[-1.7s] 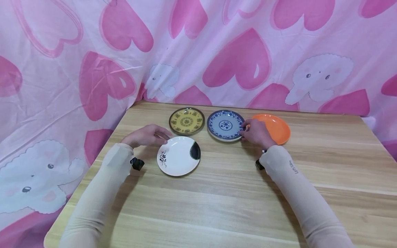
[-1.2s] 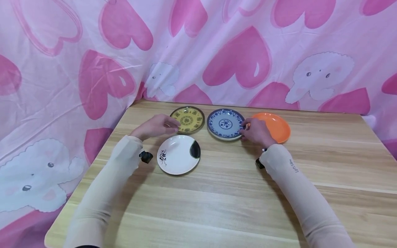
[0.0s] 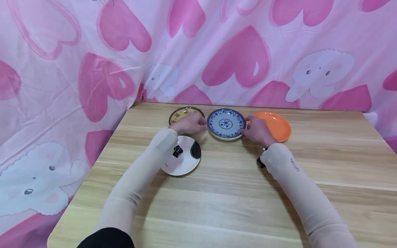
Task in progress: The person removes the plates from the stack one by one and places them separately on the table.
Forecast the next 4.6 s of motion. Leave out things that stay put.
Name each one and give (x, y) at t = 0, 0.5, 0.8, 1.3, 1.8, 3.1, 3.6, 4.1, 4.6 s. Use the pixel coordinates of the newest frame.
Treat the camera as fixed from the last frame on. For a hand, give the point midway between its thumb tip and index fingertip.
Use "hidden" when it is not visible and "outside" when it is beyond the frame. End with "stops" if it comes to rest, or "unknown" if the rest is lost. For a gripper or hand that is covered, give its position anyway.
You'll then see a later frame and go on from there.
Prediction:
blue and white patterned plate: (226, 123) (226, 123) (226, 123) (227, 123) (229, 124) (233, 125) stops
right hand: (243, 126) (243, 126) (244, 126) (244, 125) (244, 124) (252, 124) stops

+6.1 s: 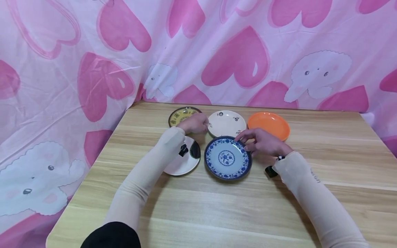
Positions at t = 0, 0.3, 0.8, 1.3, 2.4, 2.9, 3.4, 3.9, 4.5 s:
right hand: (242, 146) (239, 150) (236, 150) (234, 150) (240, 142) (244, 130) (242, 130) (242, 130) (246, 128)

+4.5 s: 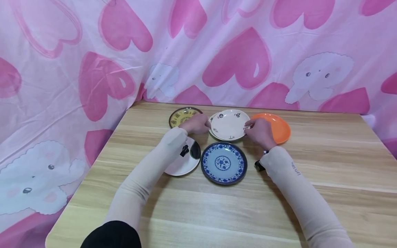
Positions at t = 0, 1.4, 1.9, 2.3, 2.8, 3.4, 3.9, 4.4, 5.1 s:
cream plate with flower motifs: (230, 125) (244, 130) (252, 136) (257, 142) (264, 152) (273, 164) (274, 167) stops
right hand: (247, 129) (263, 132) (272, 137) (277, 142) (283, 149) (290, 156) stops

